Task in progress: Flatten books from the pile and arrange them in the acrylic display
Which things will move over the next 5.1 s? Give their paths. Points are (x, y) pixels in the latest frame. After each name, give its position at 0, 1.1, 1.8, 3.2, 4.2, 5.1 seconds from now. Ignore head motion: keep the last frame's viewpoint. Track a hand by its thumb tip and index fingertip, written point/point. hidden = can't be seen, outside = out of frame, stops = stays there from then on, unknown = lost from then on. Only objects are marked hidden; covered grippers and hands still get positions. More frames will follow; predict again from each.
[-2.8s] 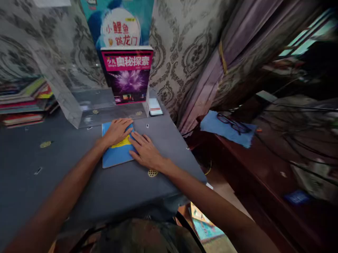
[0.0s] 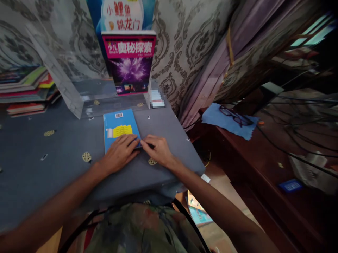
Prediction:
left hand: (138, 150)/(141, 143) (127, 143)/(128, 135) (104, 126)/(107, 119) (106, 120)/(111, 115) (122, 117)/(128, 113) (123, 117)/(128, 114)
right hand: (141, 141)/(144, 150) (139, 143)/(135, 143) (139, 145)/(134, 143) (109, 125)/(110, 117) (125, 122)/(123, 113) (126, 125)/(124, 116)

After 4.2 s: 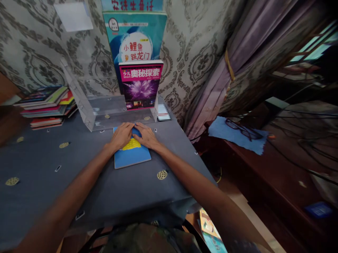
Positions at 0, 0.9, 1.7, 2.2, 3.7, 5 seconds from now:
left hand: (131, 130)/(136, 126) (131, 130)/(136, 127) (134, 133)/(136, 127) (134, 134)/(136, 131) (131, 173)/(138, 164) (113, 161)/(120, 154)
right hand: (133, 134)/(132, 126) (135, 138)/(133, 129) (137, 143)/(135, 133) (140, 146)/(137, 138) (148, 170)/(140, 161) (122, 174)/(116, 165)

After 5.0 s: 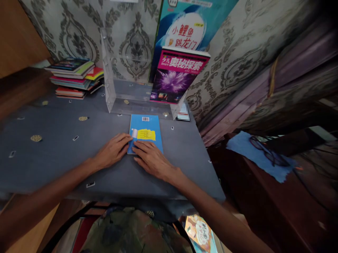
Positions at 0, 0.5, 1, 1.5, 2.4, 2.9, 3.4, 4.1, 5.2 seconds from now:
blue book with yellow heart: (145, 134) (145, 134) (145, 134) (145, 134) (147, 134) (150, 134) (154, 139) (150, 152) (150, 152)
left hand: (129, 145)/(136, 141) (131, 120)/(135, 117) (133, 118)/(135, 116) (128, 123)/(133, 117) (141, 120)/(138, 118) (144, 116)/(142, 113) (136, 146)/(142, 141) (146, 139)/(150, 131) (154, 137)/(157, 132)
right hand: (134, 159)/(129, 150) (131, 137)/(127, 132) (151, 125)/(149, 119) (155, 125)/(154, 118) (156, 124)/(153, 117) (160, 120)/(157, 119) (174, 149)/(165, 144) (146, 142)/(145, 131) (168, 140)/(164, 131)

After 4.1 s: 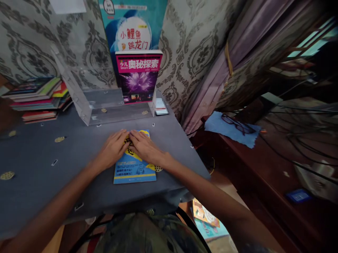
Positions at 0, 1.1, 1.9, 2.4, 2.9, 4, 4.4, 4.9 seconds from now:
left hand: (128, 144)/(131, 135) (136, 140)/(139, 133) (145, 138)/(148, 133) (144, 139)/(149, 134) (144, 144)/(150, 139) (145, 147)/(146, 137) (144, 144)/(146, 135) (143, 161)/(151, 153)
right hand: (130, 146)/(127, 136) (150, 138)/(145, 130) (152, 138)/(146, 131) (154, 143)/(145, 133) (155, 153)/(144, 143) (149, 156)/(145, 145) (149, 155)/(144, 144) (152, 162)/(146, 154)

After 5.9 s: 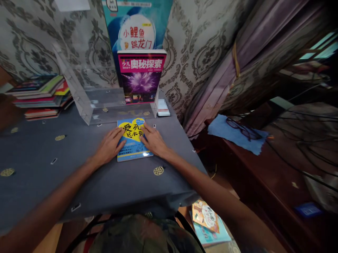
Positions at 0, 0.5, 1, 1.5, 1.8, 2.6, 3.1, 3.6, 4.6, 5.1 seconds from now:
blue book with yellow heart: (134, 138) (134, 139) (134, 139) (135, 137) (136, 123) (139, 136) (138, 127) (145, 80) (141, 80) (141, 82)
left hand: (125, 140)/(125, 131) (122, 136)/(121, 128) (121, 136)/(121, 130) (124, 134)/(121, 126) (120, 124)/(120, 115) (127, 145)/(127, 138) (126, 136)/(125, 131) (123, 92)/(123, 81) (126, 86)/(124, 78) (126, 81)/(122, 75)
right hand: (140, 137)/(138, 128) (140, 139)/(139, 130) (141, 140)/(140, 131) (148, 131)/(146, 124) (153, 121)/(152, 110) (153, 137)/(153, 137) (153, 130)/(152, 128) (158, 84)/(158, 81) (157, 77)/(156, 73) unknown

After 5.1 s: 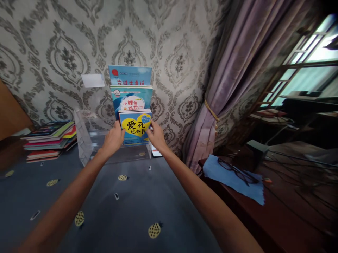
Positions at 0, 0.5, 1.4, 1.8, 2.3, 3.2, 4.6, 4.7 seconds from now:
dark navy book: (46, 129) (46, 129) (46, 129) (46, 129) (46, 129) (46, 129) (52, 184) (49, 192)
left hand: (124, 130)/(121, 125) (122, 130)/(122, 128) (121, 134)/(122, 132) (117, 132)/(120, 127) (118, 123)/(121, 110) (57, 135)/(49, 130) (57, 182)/(63, 177) (58, 175)/(62, 170)

